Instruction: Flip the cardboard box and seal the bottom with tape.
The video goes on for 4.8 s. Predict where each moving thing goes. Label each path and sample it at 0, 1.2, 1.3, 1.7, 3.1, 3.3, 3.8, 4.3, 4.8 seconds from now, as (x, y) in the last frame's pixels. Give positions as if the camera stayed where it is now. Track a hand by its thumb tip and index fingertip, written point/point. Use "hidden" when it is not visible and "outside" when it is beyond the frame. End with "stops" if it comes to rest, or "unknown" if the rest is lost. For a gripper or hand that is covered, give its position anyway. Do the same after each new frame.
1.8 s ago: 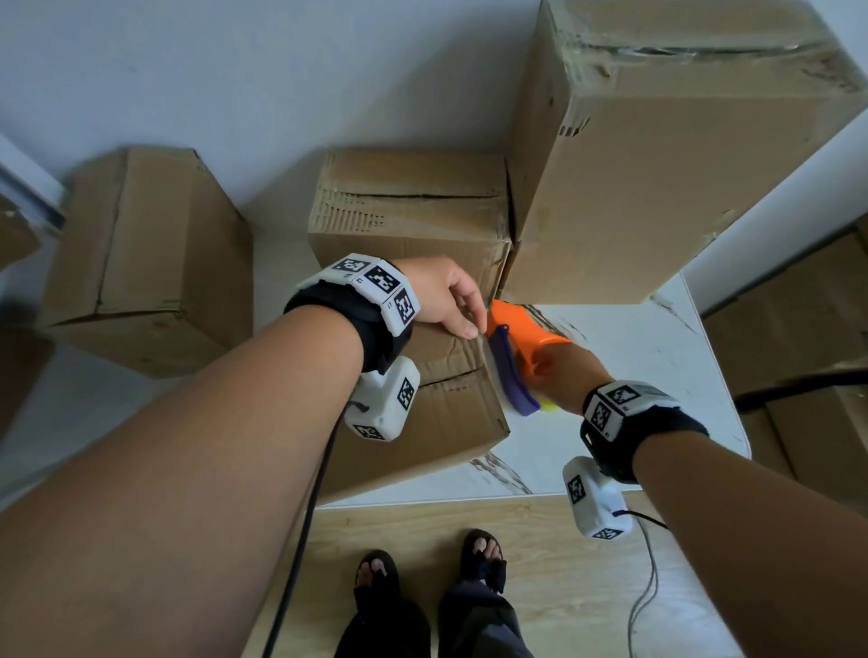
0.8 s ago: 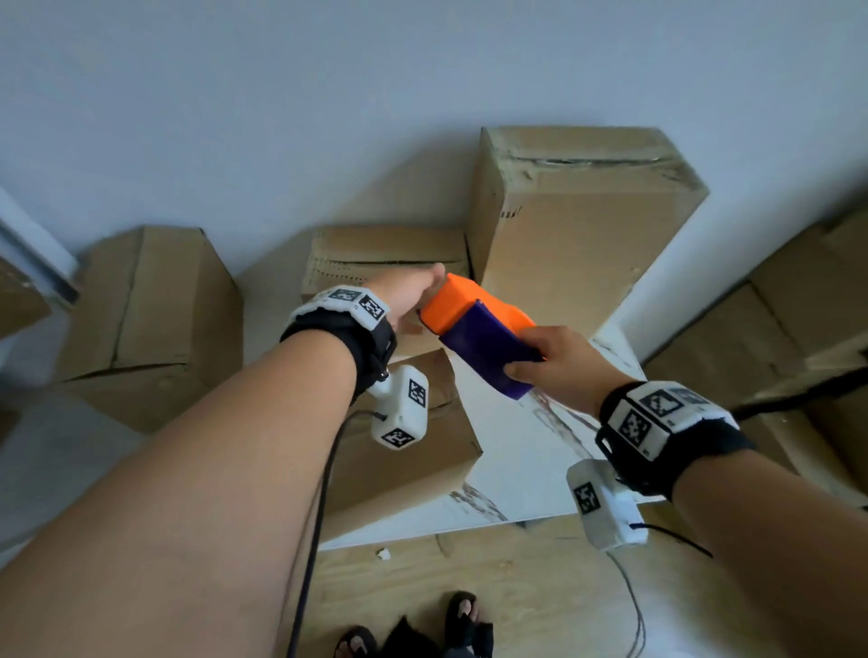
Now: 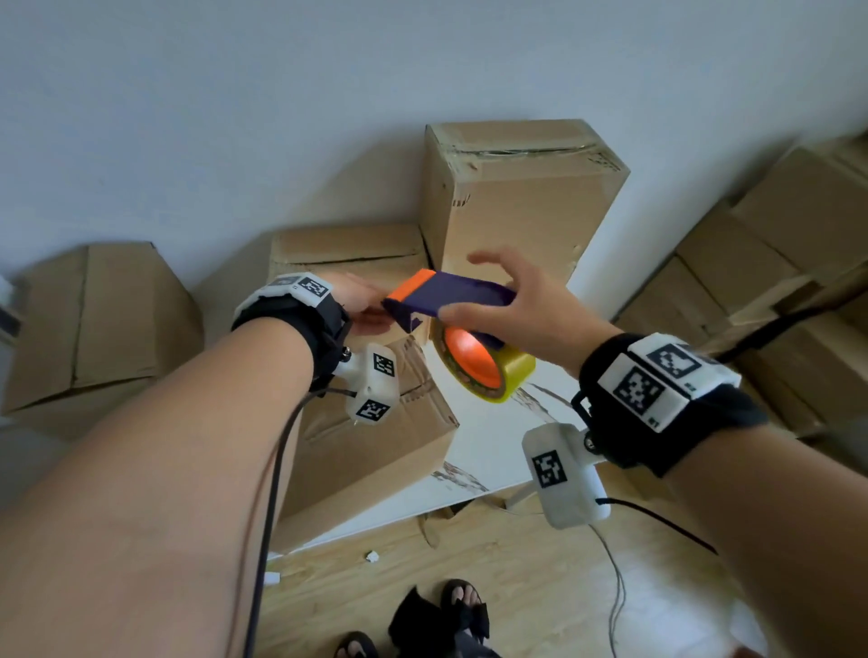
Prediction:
orange and purple tape dispenser: (464, 326) (398, 341) (399, 339) (400, 336) (466, 443) (477, 465) (492, 466) (512, 439) (496, 415)
taped medium cardboard box: (364, 445) (380, 437) (382, 437) (374, 433) (363, 429) (366, 434) (368, 436) (371, 439) (381, 456)
left hand: (384, 300)/(392, 303) (420, 336)/(414, 333) (419, 336)/(411, 333) (422, 350)/(426, 345) (399, 340)/(405, 341) (401, 339)/(406, 341) (402, 337)/(408, 337) (397, 341)/(402, 343) (385, 339)/(389, 342)
right hand: (446, 310)/(463, 264) (439, 386)/(433, 371) (438, 389)/(428, 371) (443, 388)/(432, 367) (484, 425)/(463, 413) (491, 433)/(466, 418) (493, 443)/(473, 430) (489, 410)/(490, 401) (486, 392)/(494, 379)

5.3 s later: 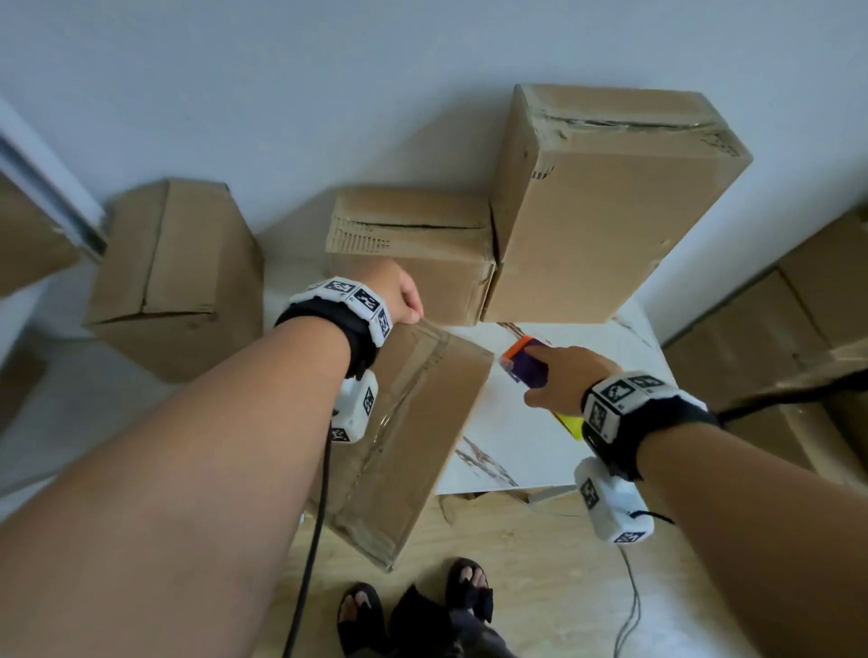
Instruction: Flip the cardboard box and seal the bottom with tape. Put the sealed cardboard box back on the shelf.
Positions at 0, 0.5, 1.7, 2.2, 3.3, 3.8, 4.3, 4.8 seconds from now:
orange and purple tape dispenser: (533, 372) (512, 362) (502, 353) stops
taped medium cardboard box: (401, 434) (406, 441) (399, 407) (380, 409) (371, 176) (399, 182) (411, 167) (411, 167)
small cardboard box: (179, 277) (179, 277) (179, 277) (179, 277) (179, 277) (179, 277) (179, 277) (161, 268)
left hand: (418, 313)/(422, 314) (420, 317)/(422, 318) (390, 350)/(412, 286) (365, 328)/(373, 318) (273, 165)/(246, 171) (319, 113)/(292, 141) (134, 176)/(140, 191) (149, 257)/(113, 212)
right hand: (521, 395)/(526, 362) (530, 345)/(511, 339) (510, 360)/(504, 363) (471, 370)/(498, 400) (477, 132)/(485, 154) (445, 137)/(441, 146) (239, 182)/(235, 192) (184, 264)/(201, 261)

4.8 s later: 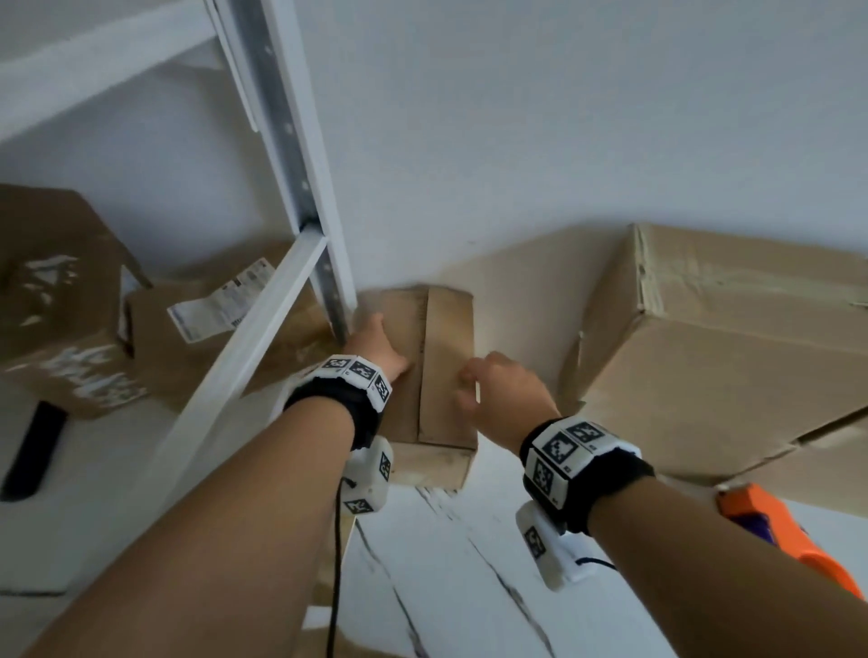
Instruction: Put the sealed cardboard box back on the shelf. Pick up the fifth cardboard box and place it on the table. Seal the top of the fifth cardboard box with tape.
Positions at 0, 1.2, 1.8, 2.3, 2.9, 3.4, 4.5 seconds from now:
orange and purple tape dispenser: (784, 532) (784, 532) (795, 570) (778, 550) outside outside (697, 542)
small cardboard box: (420, 380) (558, 530) (585, 523) (581, 517) (593, 524) stops
left hand: (405, 364)/(377, 313) (563, 514)/(464, 466) (578, 499)/(509, 423) (585, 498)/(509, 438) (629, 425)/(621, 423) (723, 411)/(737, 443) (502, 486)/(497, 493)
right hand: (457, 389)/(461, 381) (690, 523)/(689, 546) (786, 539)/(815, 565) (764, 573)/(761, 535) outside outside (715, 552)/(647, 479)

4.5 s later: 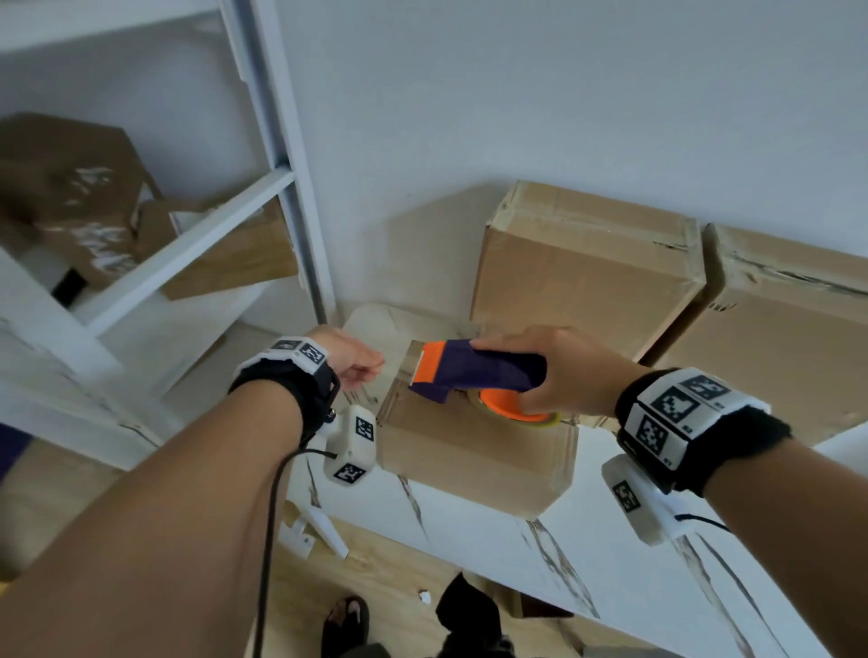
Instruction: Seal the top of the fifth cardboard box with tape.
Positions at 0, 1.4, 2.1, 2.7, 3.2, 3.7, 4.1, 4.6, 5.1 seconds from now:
orange and purple tape dispenser: (486, 376) (450, 372) (460, 382) (529, 422) (497, 406) (497, 418) (475, 414) (480, 431) (520, 460)
small cardboard box: (475, 441) (460, 442) (449, 434) (443, 427) (434, 417) (435, 418) (432, 419) (421, 414) (423, 411)
left hand: (383, 358)/(377, 361) (399, 362)/(391, 355) (400, 347)/(390, 348) (402, 348)/(392, 347) (399, 333)/(385, 324) (413, 359)/(395, 344) (419, 358)/(395, 321) (422, 370)/(427, 336) (423, 371)/(427, 335)
right hand: (507, 395)/(469, 341) (465, 379)/(438, 341) (456, 386)/(446, 355) (520, 421)/(499, 400) (474, 393)/(478, 384) (479, 402)/(479, 383) (459, 397)/(462, 390) (451, 403)/(472, 398) (492, 446)/(502, 431)

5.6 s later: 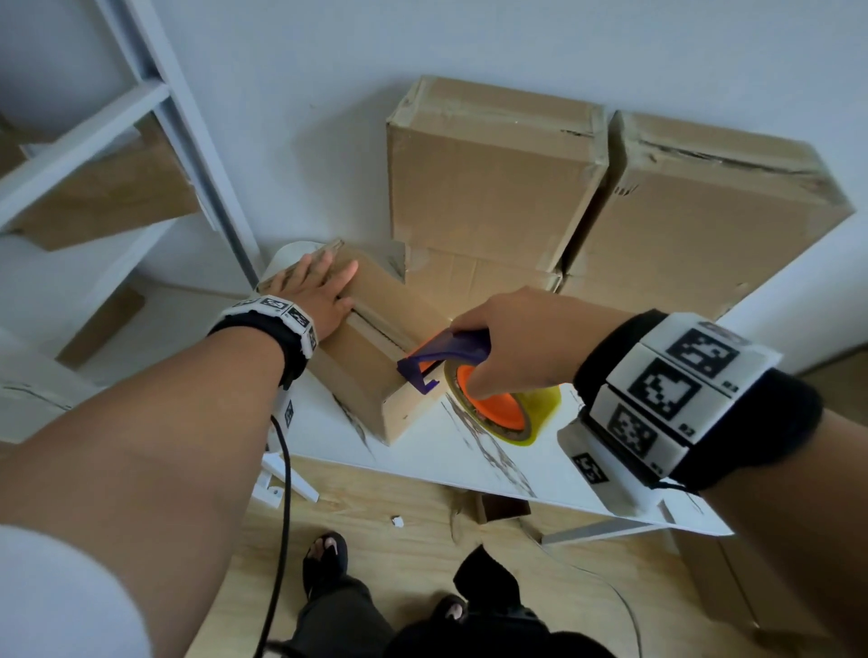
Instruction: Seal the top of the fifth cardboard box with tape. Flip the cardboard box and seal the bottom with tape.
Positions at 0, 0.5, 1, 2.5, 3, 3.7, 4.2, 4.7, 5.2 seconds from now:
orange and purple tape dispenser: (477, 380) (517, 405) (472, 379) (492, 376) (492, 376) (504, 350) (495, 300) (474, 270) (455, 232)
small cardboard box: (373, 342) (375, 343) (369, 342) (343, 316) (340, 327) (348, 332) (344, 342) stops
left hand: (350, 296)/(352, 262) (350, 297)/(353, 261) (350, 294)/(347, 259) (340, 322)/(303, 277) (344, 315)/(309, 273) (391, 327)/(377, 308) (465, 242)/(464, 258) (455, 221)/(457, 228) (434, 251)/(433, 250)
right hand: (458, 376)/(454, 361) (503, 400)/(483, 378) (453, 350)/(465, 348) (443, 303)/(455, 331) (466, 302)/(475, 343) (499, 363)/(502, 379) (511, 335)/(515, 341) (504, 305)/(497, 310) (452, 226)/(489, 192)

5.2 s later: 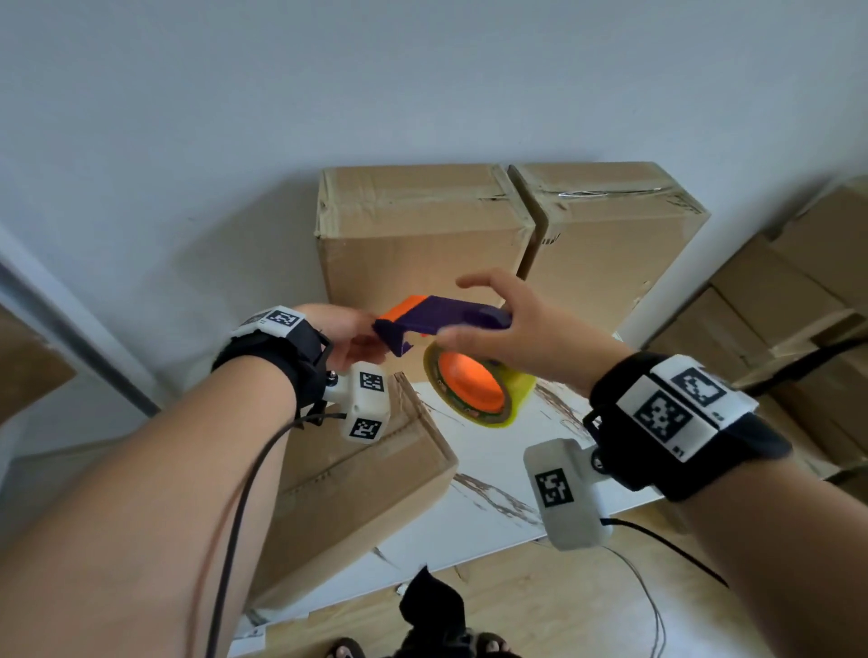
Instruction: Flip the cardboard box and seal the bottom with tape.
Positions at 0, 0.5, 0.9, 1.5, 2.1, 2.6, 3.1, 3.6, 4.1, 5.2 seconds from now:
orange and purple tape dispenser: (458, 350) (435, 383) (393, 407) (437, 388) (445, 462) (455, 483) (458, 470) (437, 434) (458, 460) (419, 432)
small cardboard box: (355, 491) (355, 491) (355, 491) (355, 491) (355, 491) (355, 491) (355, 525) (347, 512) (363, 522) (353, 512)
left hand: (391, 338)/(393, 339) (372, 373)/(385, 369) (330, 410)/(338, 403) (376, 368)/(388, 360) (370, 381)/(376, 380) (386, 386)/(383, 385) (395, 390)/(384, 383) (361, 411)/(357, 397) (367, 423)/(358, 406) (381, 477)/(350, 385)
right hand: (439, 335)/(451, 283) (450, 387)/(416, 332) (412, 403)/(374, 358) (450, 383)/(419, 343) (437, 441)/(430, 420) (437, 467)/(430, 446) (445, 458)/(433, 433) (413, 416)/(408, 393) (445, 448)/(424, 406) (413, 417)/(393, 396)

